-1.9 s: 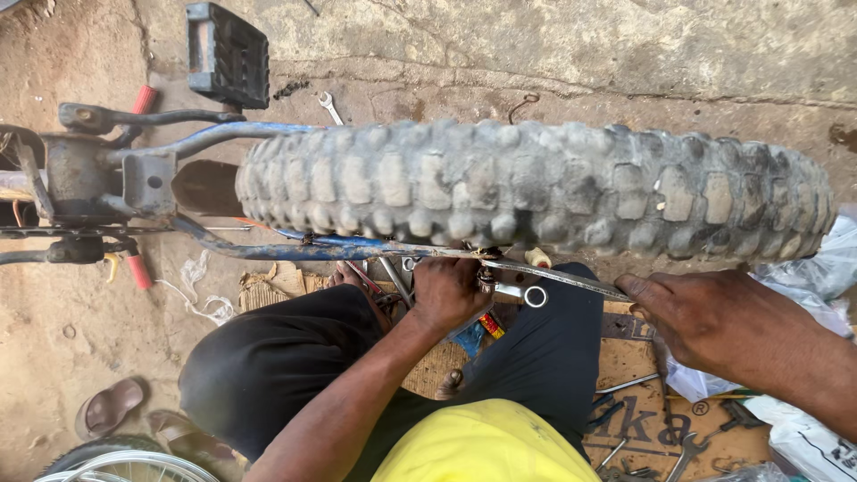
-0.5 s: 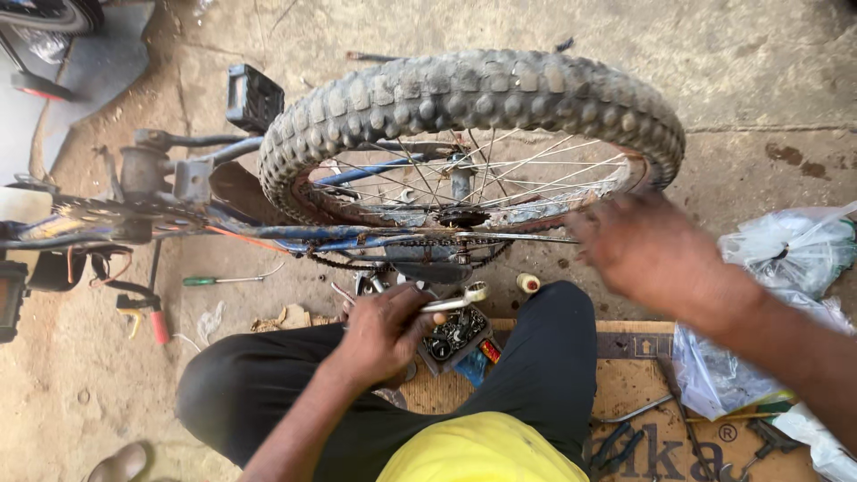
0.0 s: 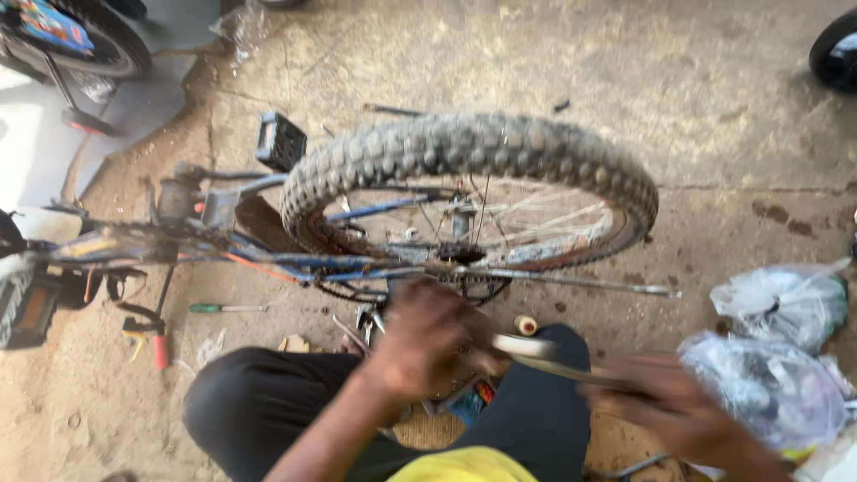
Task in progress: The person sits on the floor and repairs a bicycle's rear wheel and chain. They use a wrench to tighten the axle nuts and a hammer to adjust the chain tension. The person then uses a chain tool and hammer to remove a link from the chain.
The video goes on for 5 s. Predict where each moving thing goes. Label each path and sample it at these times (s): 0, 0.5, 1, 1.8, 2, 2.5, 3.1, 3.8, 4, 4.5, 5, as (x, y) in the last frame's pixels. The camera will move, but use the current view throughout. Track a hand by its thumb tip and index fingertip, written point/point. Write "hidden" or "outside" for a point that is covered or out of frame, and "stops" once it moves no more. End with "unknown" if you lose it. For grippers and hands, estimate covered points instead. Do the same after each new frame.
blue bicycle with knobby tires: (328, 228) (364, 142) (358, 161) (365, 176) (369, 173) (368, 184) (351, 201) (366, 216) (363, 195) (374, 146) (357, 192)
silver double-ended ring spanner: (562, 368) (531, 236) (512, 155) (515, 189) (519, 185) (507, 195) (499, 197) (518, 216) (507, 202) (538, 184) (577, 257)
large flat open-ended wrench: (569, 281) (601, 231) (635, 232) hidden hidden hidden hidden hidden hidden hidden (582, 257)
left hand: (492, 356)/(488, 324) (618, 263)/(617, 244) (663, 233)/(658, 237) (628, 216)/(622, 223) (631, 213)/(624, 218) (631, 200)/(624, 206) (629, 193)/(620, 197) (633, 192)/(626, 194) (628, 196)/(622, 198) (638, 213)/(635, 212) (623, 264)/(640, 238)
right hand: (614, 408)/(601, 391) (593, 155)/(584, 146) (512, 162)/(500, 156) (531, 179)/(524, 203) (538, 176)/(538, 196) (514, 191)/(520, 201) (512, 187)/(523, 205) (524, 193)/(541, 222) (524, 184)/(523, 213) (550, 188)/(543, 195) (804, 267)/(772, 273)

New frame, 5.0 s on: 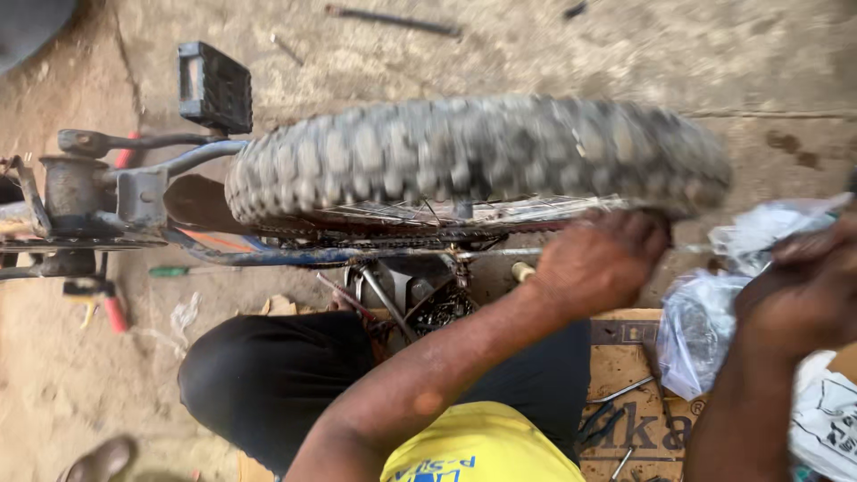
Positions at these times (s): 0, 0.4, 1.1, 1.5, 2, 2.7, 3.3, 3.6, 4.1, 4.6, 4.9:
blue bicycle with knobby tires: (308, 201) (301, 275) (317, 336) (305, 304) (286, 286) (294, 251) (296, 230) (300, 234) (305, 237) (286, 248) (286, 238)
silver double-ended ring spanner: (578, 240) (648, 373) (567, 373) (378, 301) (408, 288) (411, 276) (411, 281) (415, 285) (420, 280) (416, 288) (409, 299)
large flat open-ended wrench: (589, 250) (590, 305) (638, 389) (588, 286) (575, 284) (588, 271) (582, 277) (581, 279) (586, 277) (574, 290) (576, 282)
left hand: (638, 260)/(659, 227) (592, 334)/(613, 282) (573, 377)/(587, 357) (377, 295)/(398, 269) (421, 284)/(407, 277) (433, 275)/(404, 272) (442, 288)/(411, 265) (422, 277)/(415, 263) (424, 282)/(423, 270) (417, 280)/(410, 279) (422, 287)/(410, 270)
right hand: (840, 256)/(798, 258) (634, 377)/(644, 368) (607, 409)/(614, 400) (647, 314)/(617, 279) (628, 304)/(592, 271) (632, 289)/(635, 287) (610, 303)/(583, 267) (609, 304)/(578, 271) (592, 303)/(589, 282) (585, 312)/(585, 304) (591, 305)/(574, 280)

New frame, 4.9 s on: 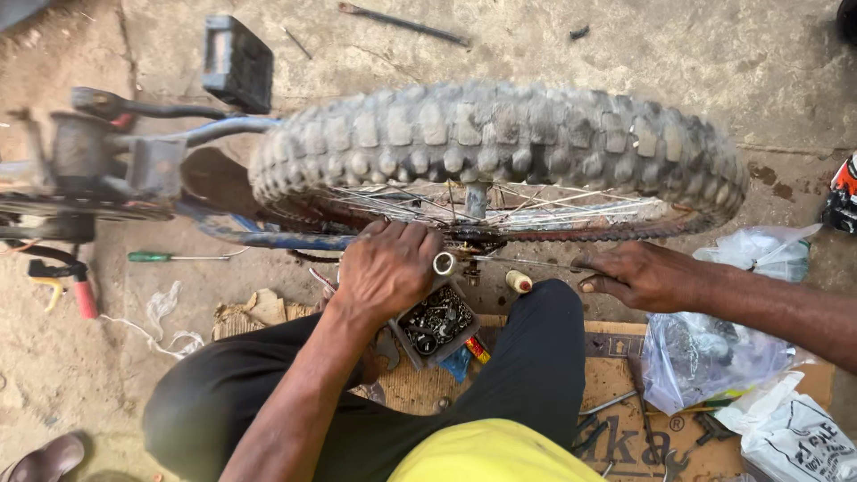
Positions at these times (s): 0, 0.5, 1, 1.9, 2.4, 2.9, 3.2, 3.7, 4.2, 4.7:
silver double-ended ring spanner: (426, 265) (393, 280) (376, 312) (404, 280) (396, 293) (396, 300) (393, 273) (408, 274) (420, 291) (367, 344)
left hand: (440, 253)/(427, 239) (438, 292)/(440, 277) (466, 327)/(438, 323) (417, 304)/(409, 282) (374, 293)/(389, 287) (377, 283)/(379, 282) (376, 284)/(379, 275) (403, 313)/(403, 306) (406, 323)/(419, 314) (388, 334)/(385, 334)
right hand: (593, 288)/(576, 267) (579, 281)/(582, 263) (590, 287)/(590, 267) (583, 282)/(601, 274) (589, 300)/(570, 272) (587, 293)/(572, 277) (579, 282)/(581, 280) (586, 292)/(576, 265) (573, 294)/(580, 276) (578, 287)/(593, 283)

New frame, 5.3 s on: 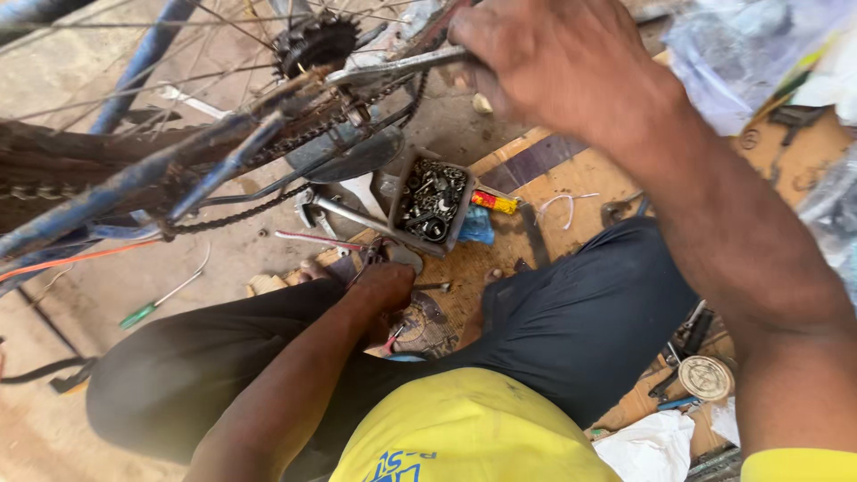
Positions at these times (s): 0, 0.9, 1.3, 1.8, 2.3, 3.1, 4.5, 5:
blue bicycle with knobby tires: (174, 127) (100, 130) stops
large flat open-ended wrench: (489, 51) (589, 75) (572, 66) (553, 84) (583, 129) (555, 64) (491, 93) (458, 149)
metal-handled hammer: (368, 224) (376, 235) (366, 257) (336, 288) (322, 273) (303, 292) (317, 329) (283, 188)
left hand: (402, 296)/(403, 290) (370, 225)/(361, 229) (356, 233)/(352, 231) (372, 257)/(369, 242) (355, 236)/(365, 216) (352, 247)/(364, 238) (370, 286)/(365, 260) (225, 161)/(240, 157)
right hand: (465, 87)/(482, 46) (602, 47)/(580, 52) (571, 45)/(563, 39) (555, 63)/(553, 59) (581, 114)/(583, 98) (518, 111)/(499, 87) (469, 139)/(459, 151) (452, 177)/(434, 191)

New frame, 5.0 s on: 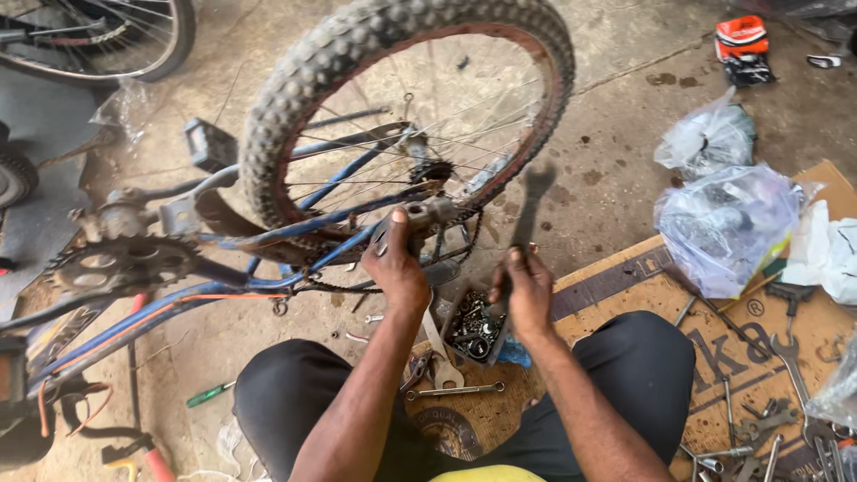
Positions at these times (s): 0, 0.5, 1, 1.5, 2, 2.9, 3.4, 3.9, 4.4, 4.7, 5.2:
large flat open-ended wrench: (520, 241) (584, 229) (539, 240) (587, 238) (580, 248) (494, 293) (503, 236) (552, 275) (577, 241) (545, 233) (567, 136)
metal-handled hammer: (415, 241) (420, 247) (418, 240) (416, 240) (418, 241) (347, 265) (389, 290) (462, 308) (472, 266) (492, 255) (503, 243)
left hand: (391, 220)/(387, 228) (391, 225)/(402, 229) (389, 224)/(400, 230) (387, 228)/(397, 227) (391, 228)/(403, 228) (291, 254)/(328, 243) (344, 266)/(363, 265) (416, 239)/(450, 246) (407, 237)/(421, 236) (424, 240)/(432, 226) (432, 243)/(437, 228)
right hand: (514, 257)/(500, 268) (587, 231)/(562, 238) (535, 246)/(522, 263) (585, 241)/(568, 249) (541, 246)/(529, 254) (488, 313)/(505, 285) (490, 261)/(515, 244) (538, 290)/(549, 298) (562, 253)/(563, 259) (542, 251)/(546, 259) (544, 176)/(539, 179)

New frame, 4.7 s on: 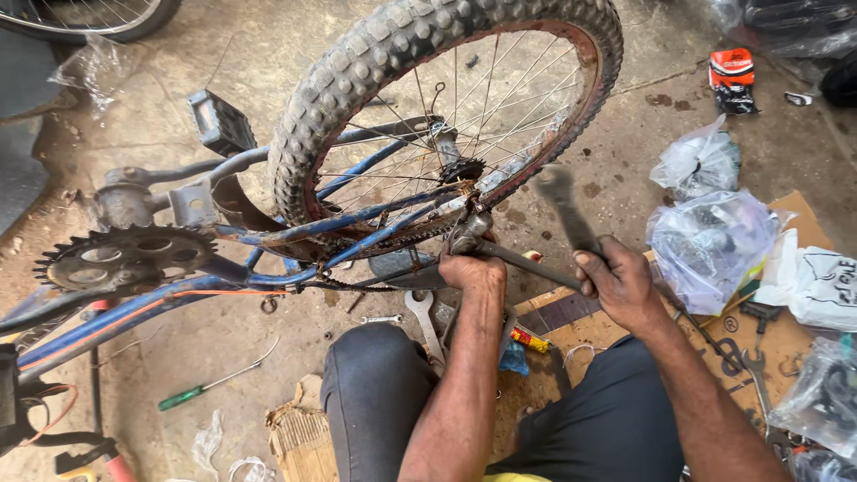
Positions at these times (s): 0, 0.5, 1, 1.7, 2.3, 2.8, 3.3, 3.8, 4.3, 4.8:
large flat open-ended wrench: (584, 241) (648, 148) (736, 105) (511, 196) (563, 167) (714, 127) (527, 185) (549, 157) (627, 131) (521, 219)
metal-handled hammer: (516, 260) (526, 249) (523, 243) (533, 252) (519, 267) (519, 261) (517, 257) (525, 256) stops
left hand: (446, 242)/(455, 228) (452, 245)/(459, 230) (451, 243)/(453, 226) (459, 248)/(460, 231) (445, 263)/(452, 250) (450, 256)/(455, 239) (448, 245)/(456, 230) (451, 248)/(457, 230) (443, 259)/(455, 232) (444, 242)/(451, 225)
right hand: (581, 259)/(582, 267) (620, 186)/(609, 189) (707, 118)/(681, 122) (537, 201)/(550, 200) (555, 185)/(551, 184) (610, 152)/(606, 154) (534, 197)/(549, 189) (577, 176)/(567, 171) (552, 193)/(573, 198) (524, 221)/(541, 229)

